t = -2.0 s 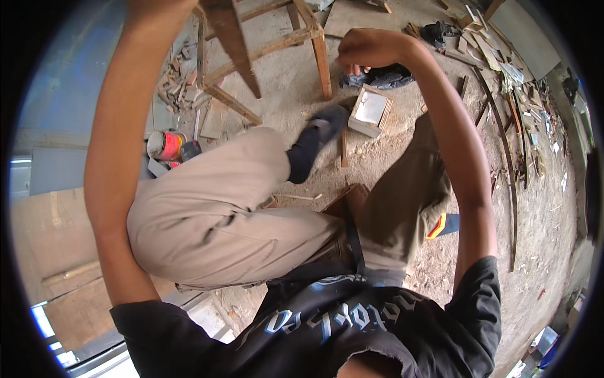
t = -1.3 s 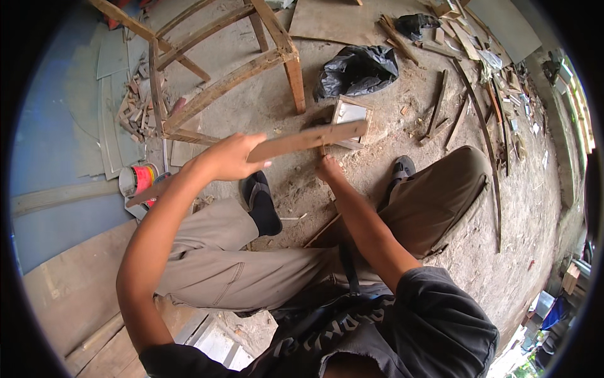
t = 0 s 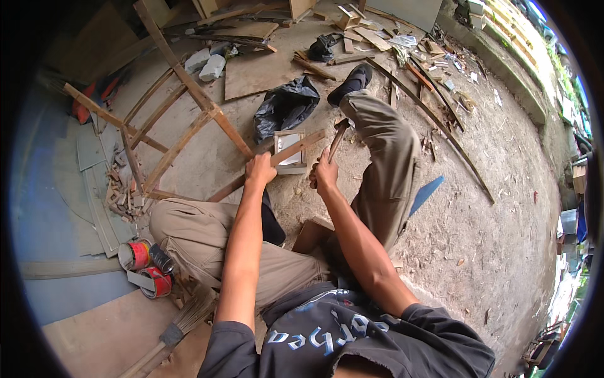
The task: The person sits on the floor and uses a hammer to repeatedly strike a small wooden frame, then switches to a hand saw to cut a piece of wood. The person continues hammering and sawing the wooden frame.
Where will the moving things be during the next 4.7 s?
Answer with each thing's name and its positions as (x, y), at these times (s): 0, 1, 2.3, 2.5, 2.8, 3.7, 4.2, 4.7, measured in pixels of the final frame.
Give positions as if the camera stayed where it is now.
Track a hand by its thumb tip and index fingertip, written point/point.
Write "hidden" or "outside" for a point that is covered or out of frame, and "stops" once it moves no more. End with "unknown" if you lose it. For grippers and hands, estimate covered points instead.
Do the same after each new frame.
long wooden slat: (271, 163) (282, 176) (284, 182) stops
claw hammer with wooden handle: (334, 146) (321, 164) (326, 154) (325, 151) (324, 150) (323, 154) (321, 148) (318, 156)
left hand: (272, 167)/(271, 162) (284, 179)/(280, 177) (283, 188)/(276, 188) (282, 188)/(277, 188) (284, 188)/(279, 187) (284, 186)/(277, 186) (284, 187)/(279, 188) (286, 188)/(282, 188)
right hand: (326, 148)/(319, 162) (320, 171)/(323, 186) (324, 164)/(327, 173) (320, 164)/(322, 172) (322, 160)/(324, 171) (322, 164)/(324, 176) (319, 157)/(321, 174) (318, 163)/(323, 178)

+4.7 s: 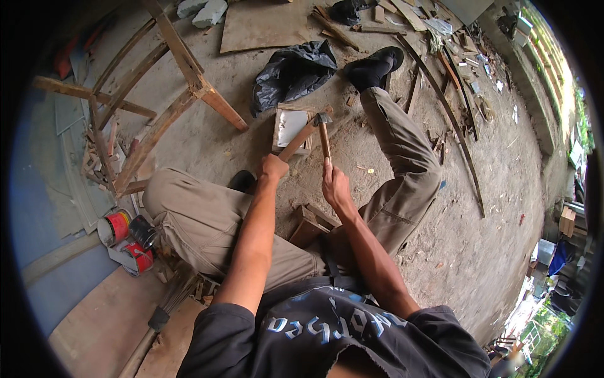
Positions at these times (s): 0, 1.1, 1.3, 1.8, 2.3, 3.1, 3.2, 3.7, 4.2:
claw hammer with wooden handle: (326, 144) (323, 142) (339, 121) (340, 128) (332, 144) (354, 125) (340, 135) (337, 134) (333, 140)
right hand: (326, 157)/(328, 172) (327, 152)/(330, 165) (339, 144)/(336, 158) (340, 150)/(339, 168) (334, 161)/(336, 177) (347, 152)/(340, 165) (339, 154)/(335, 169) (334, 152)/(334, 164) (335, 157)/(336, 172)

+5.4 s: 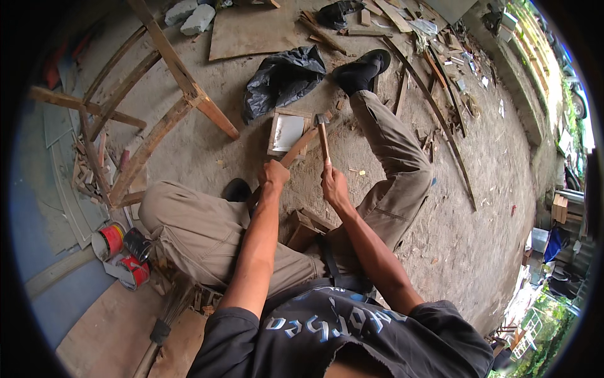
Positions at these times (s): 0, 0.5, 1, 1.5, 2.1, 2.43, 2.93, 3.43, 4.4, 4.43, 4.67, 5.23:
long wooden slat: (286, 161) (286, 161) (286, 160) (286, 159) (285, 160) (280, 161) (284, 160) (283, 161) (278, 161) (278, 160) (274, 150) (276, 152)
claw hammer with wooden handle: (325, 145) (335, 151) (313, 155) (317, 150) (327, 148) (310, 159) (331, 146) (320, 150) (346, 138) (343, 136) (336, 141) (329, 137)
right hand: (327, 158)/(327, 179) (336, 158)/(330, 178) (319, 170)/(327, 181) (325, 170)/(337, 178) (329, 164)/(342, 171) (322, 173)/(337, 181) (338, 164)/(349, 173) (326, 163)/(336, 170) (347, 152)/(342, 162) (345, 151)/(342, 162) (332, 155)/(334, 160) (321, 155)/(327, 157)

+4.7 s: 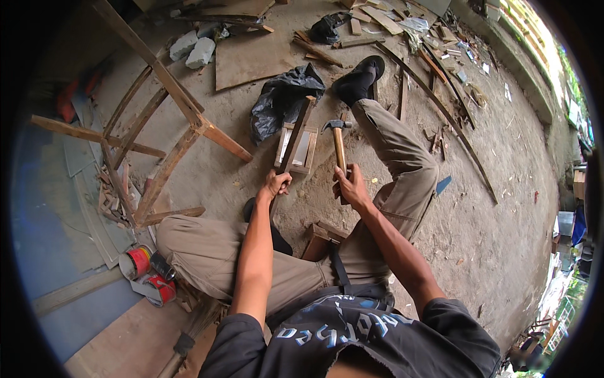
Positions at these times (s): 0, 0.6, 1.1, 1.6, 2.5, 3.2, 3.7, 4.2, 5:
long wooden slat: (284, 167) (287, 169) (284, 170) (285, 176) (287, 180) (292, 186) (287, 189) (294, 195) (296, 198)
claw hammer with wooden handle: (340, 152) (331, 149) (355, 144) (363, 148) (366, 153) (371, 160) (366, 162) (372, 181) (375, 188)
left hand: (290, 176)/(286, 184) (293, 177)/(289, 185) (294, 175)/(289, 185) (298, 182)/(288, 190) (297, 187)/(290, 186) (304, 191)/(293, 195) (298, 196)/(290, 199) (305, 203)/(293, 205) (301, 205)/(294, 204)
right hand: (338, 166)/(341, 170) (325, 167)/(333, 169) (350, 157)/(352, 163) (382, 143)/(365, 160) (384, 145)/(368, 167) (391, 160)/(380, 176) (383, 173)/(387, 187) (392, 198)/(388, 208) (388, 204)/(388, 217)

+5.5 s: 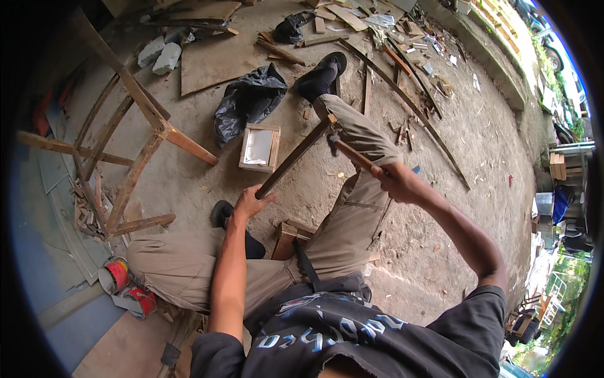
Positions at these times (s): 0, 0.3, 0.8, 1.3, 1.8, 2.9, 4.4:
long wooden slat: (265, 189) (259, 168) (253, 164) (258, 185) (258, 189) (260, 184) (229, 164)
claw hammer with wooden handle: (357, 158) (347, 102) (338, 70) (309, 162) (311, 153) (296, 145) (312, 128)
left hand: (274, 193)/(265, 188) (269, 169)/(261, 177) (258, 165)/(252, 171) (262, 194)/(251, 195) (262, 193)/(254, 194) (260, 194)/(254, 195) (203, 162)/(216, 148)
right hand: (374, 170)/(380, 185) (357, 125)/(369, 124) (318, 84)/(327, 88) (300, 180)/(304, 192) (302, 173)/(306, 183) (301, 161)/(308, 170) (291, 124)/(293, 142)

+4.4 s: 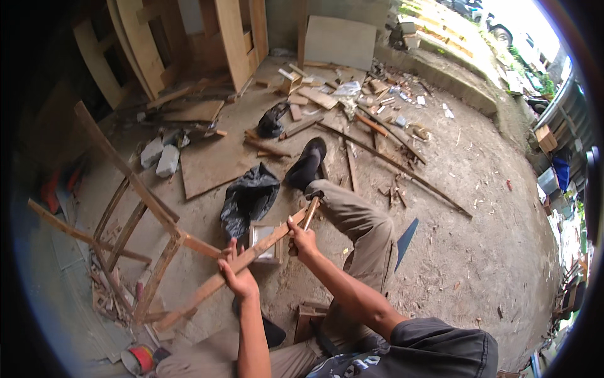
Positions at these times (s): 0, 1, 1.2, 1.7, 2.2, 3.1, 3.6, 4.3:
long wooden slat: (241, 262) (209, 186) (215, 189) (215, 195) (206, 207) (234, 288) (252, 272) (253, 267)
claw hammer with wooden handle: (308, 217) (297, 237) (298, 236) (291, 242) (298, 243) (298, 234) (292, 225) (311, 234)
left hand: (218, 262)/(227, 249) (216, 169)/(228, 188) (220, 173)/(233, 189) (220, 178)/(233, 192) (210, 186)/(222, 205) (203, 301)/(209, 297) (256, 294)/(243, 295) (262, 263)/(252, 272)
right hand: (289, 218)/(294, 233) (303, 252)/(300, 266) (301, 253)/(301, 264) (297, 255)/(300, 270) (302, 251)/(303, 269) (280, 234)/(283, 241) (276, 240)/(279, 244) (296, 237)/(309, 248)

